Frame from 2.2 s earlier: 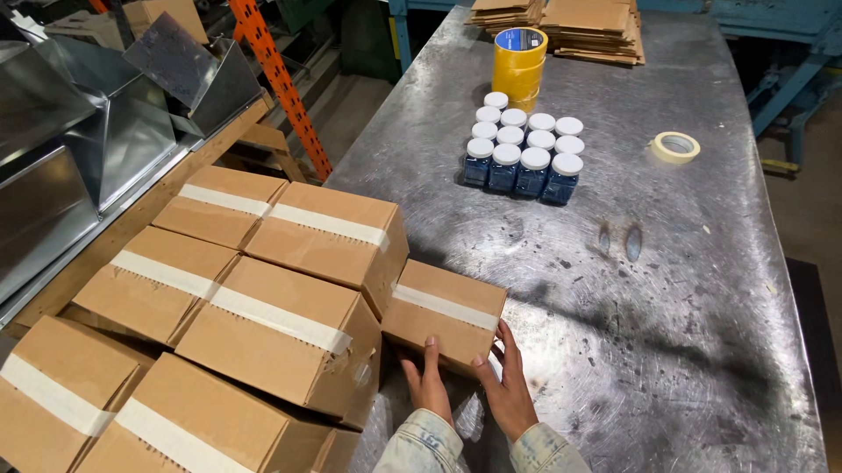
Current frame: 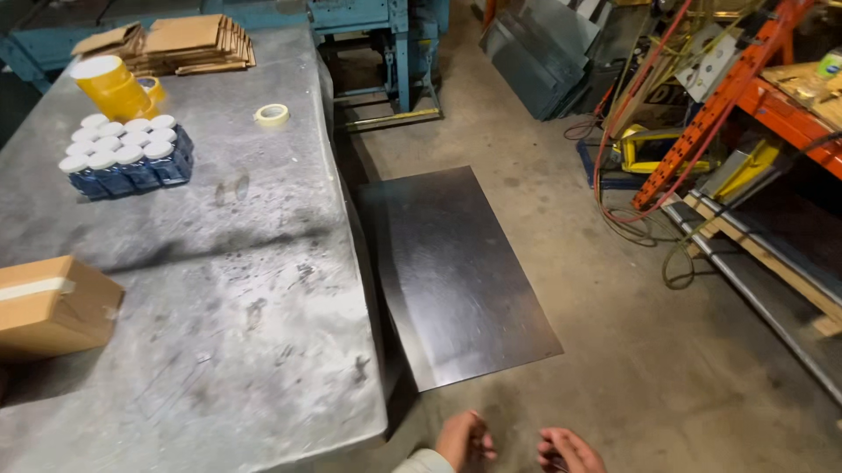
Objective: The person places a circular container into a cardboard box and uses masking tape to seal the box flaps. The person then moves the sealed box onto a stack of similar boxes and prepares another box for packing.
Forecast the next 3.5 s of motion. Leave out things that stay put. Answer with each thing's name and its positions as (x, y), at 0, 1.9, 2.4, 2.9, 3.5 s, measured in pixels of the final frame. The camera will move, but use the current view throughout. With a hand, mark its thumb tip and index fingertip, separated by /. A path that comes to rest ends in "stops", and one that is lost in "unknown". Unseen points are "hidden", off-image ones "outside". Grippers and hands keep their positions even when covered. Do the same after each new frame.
foldable cardboard box with printed flaps: (184, 33) (184, 33) (184, 33) (186, 26) (243, 33)
left hand: (482, 433)/(487, 434) (302, 72)/(308, 74) (219, 52)/(222, 64) (207, 44)/(206, 47) (262, 48)/(264, 46)
right hand: (556, 432)/(541, 435) (394, 66)/(391, 75) unknown

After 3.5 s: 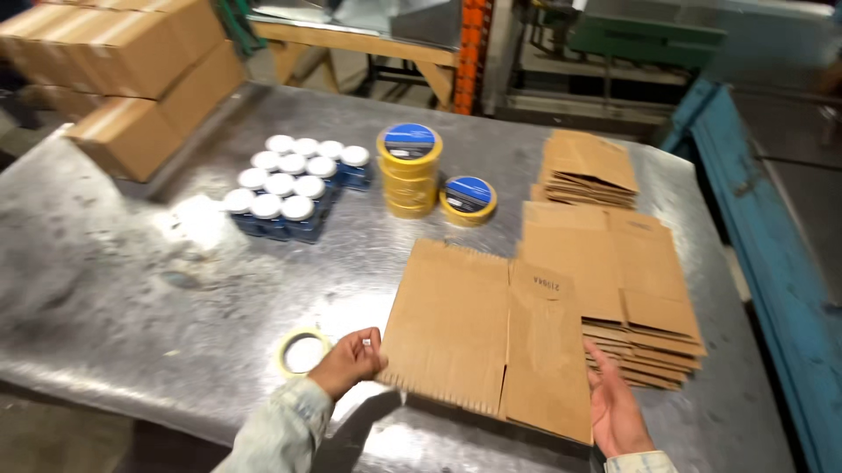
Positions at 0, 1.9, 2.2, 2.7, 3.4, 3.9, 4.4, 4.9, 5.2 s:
foldable cardboard box with printed flaps: (487, 335) (188, 304) (162, 279) (125, 278) (139, 280) (141, 284) (142, 285) (136, 285) (163, 291)
left hand: (381, 354)/(368, 356) (118, 261)/(165, 268) (127, 271)/(122, 293) (133, 227)/(155, 184) (69, 262)/(113, 220) (105, 297)/(155, 253) (63, 282)/(118, 274) (118, 263)/(127, 237) (138, 272)/(145, 273)
right hand: (607, 366)/(585, 342) (259, 287)/(270, 285) (180, 297)/(190, 330) (138, 295)/(177, 260) (206, 278)/(245, 254) (164, 264)/(220, 262) (205, 269)/(229, 267) (210, 269)/(219, 265) (214, 286)/(228, 277)

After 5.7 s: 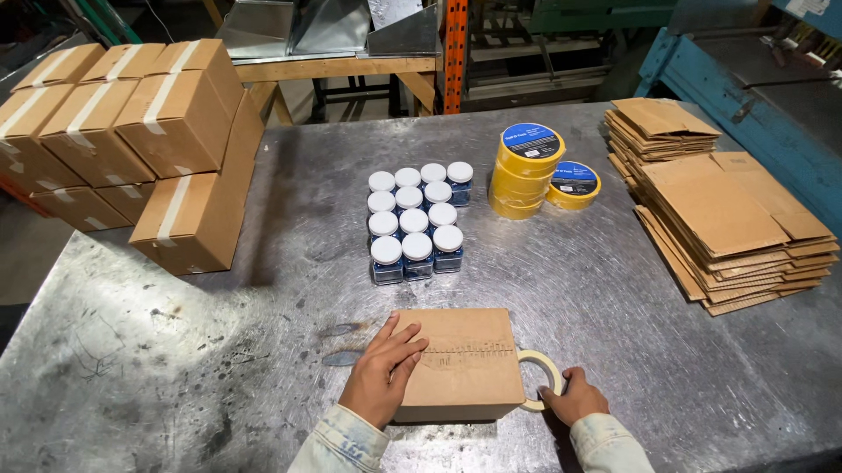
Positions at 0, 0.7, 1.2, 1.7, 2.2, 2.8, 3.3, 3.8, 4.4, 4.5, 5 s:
cream masking tape roll: (537, 380) (492, 322) (457, 319) (454, 321) (456, 330) (461, 332) (471, 329) (469, 331) (543, 321) (559, 322) (565, 332)
left hand: (416, 355)/(427, 341) (418, 348)/(428, 337) (418, 338)/(426, 331) (410, 342)/(426, 327) (407, 336)/(406, 340) (391, 346)/(390, 350) (392, 345)/(397, 348) (405, 350)/(394, 324) (436, 364)/(417, 300) stops
right hand: (541, 386)/(568, 378) (523, 331)/(520, 299) (472, 342)/(489, 304) (477, 333)/(474, 304) (480, 346)/(475, 308) (480, 342)/(477, 316) (494, 334)/(488, 320) (486, 337)/(486, 317) (551, 325)/(528, 293) (552, 327)/(534, 303) (540, 327)/(550, 330)

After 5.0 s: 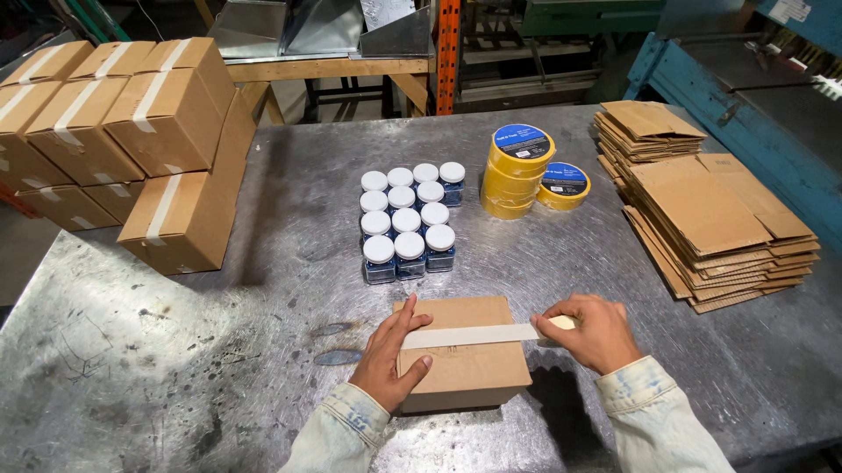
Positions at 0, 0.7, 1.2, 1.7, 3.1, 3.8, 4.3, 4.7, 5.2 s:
foldable cardboard box with printed flaps: (460, 352) (461, 351) (453, 350) (446, 350) (457, 351) (456, 349) (457, 352) (478, 312) (460, 345)
cream masking tape roll: (558, 327) (538, 342) (543, 347) (545, 349) (563, 371) stops
left hand: (429, 359)/(412, 298) (440, 361)/(467, 312) (531, 331)/(518, 325) (516, 325)/(511, 325) (530, 315)/(515, 282) (434, 328)/(393, 296) (404, 327)/(396, 316) (364, 341)/(391, 316) (387, 350)/(396, 347)
right hand: (534, 323)/(544, 325) (522, 327)/(518, 319) (529, 333)/(519, 327) (523, 337)/(521, 334) (565, 345)/(580, 331) (480, 327)/(516, 321) (519, 325)/(513, 321) (585, 344)/(540, 315) (528, 355)/(514, 347)

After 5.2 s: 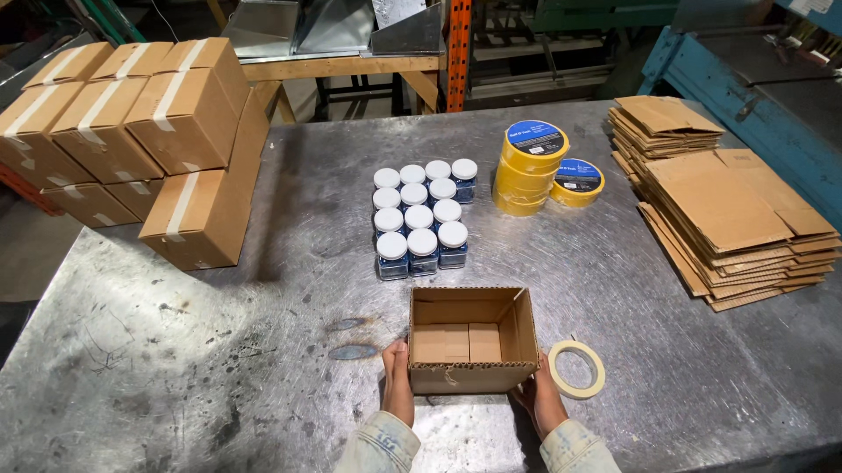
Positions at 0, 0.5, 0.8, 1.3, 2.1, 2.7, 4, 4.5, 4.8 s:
foldable cardboard box with printed flaps: (471, 342) (464, 339) (464, 341) (458, 344) (464, 351) (466, 349) (454, 371) stops
cream masking tape roll: (575, 368) (575, 368) (575, 368) (575, 368) (575, 368) (576, 370) (461, 343) (456, 339) (453, 342)
left hand: (399, 346)/(407, 343) (417, 333)/(417, 304) (444, 377)/(419, 292) (429, 350)/(435, 312) (438, 355)/(427, 357) (482, 397)/(473, 334) (432, 368)/(428, 356) (426, 369)/(429, 349) (427, 369)/(426, 358)
right hand: (539, 353)/(525, 344) (523, 343)/(516, 330) (519, 359)/(504, 314) (486, 362)/(489, 330) (501, 346)/(514, 344) (569, 352)/(593, 352) (485, 349)/(480, 315) (476, 356)/(485, 324) (477, 354)/(478, 324)

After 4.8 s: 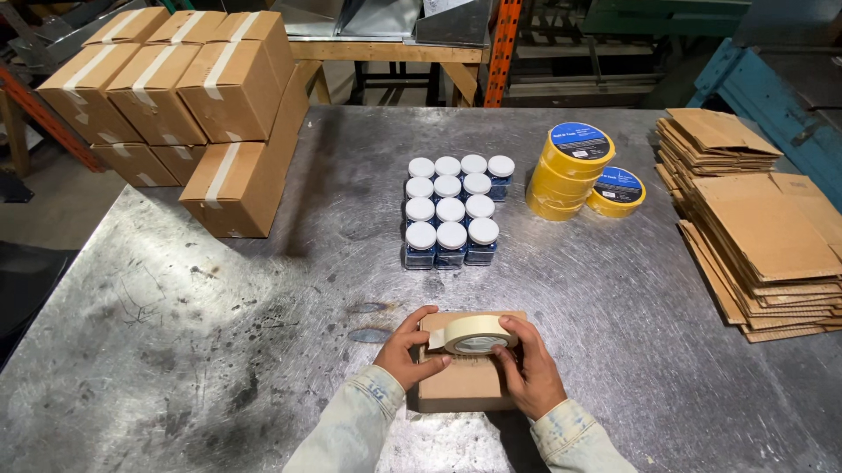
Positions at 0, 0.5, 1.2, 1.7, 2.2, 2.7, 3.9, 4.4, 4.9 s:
cream masking tape roll: (479, 335) (475, 338) (482, 337) (485, 345) (488, 342) (487, 342) (568, 349) (562, 354) (561, 361)
left hand: (447, 358)/(446, 348) (439, 343)/(433, 352) (410, 340)/(407, 348) (401, 354)/(398, 359) (415, 351)/(413, 358) (455, 396)/(453, 322) (446, 389)/(451, 333) (446, 389)/(452, 333) (464, 396)/(468, 337)
right hand: (498, 350)/(503, 321) (499, 354)/(496, 325) (498, 348)/(505, 314) (502, 349)/(505, 333) (504, 349)/(509, 332) (504, 350)/(507, 333) (539, 338)/(548, 343) (538, 341)/(541, 344) (547, 343)/(533, 337)

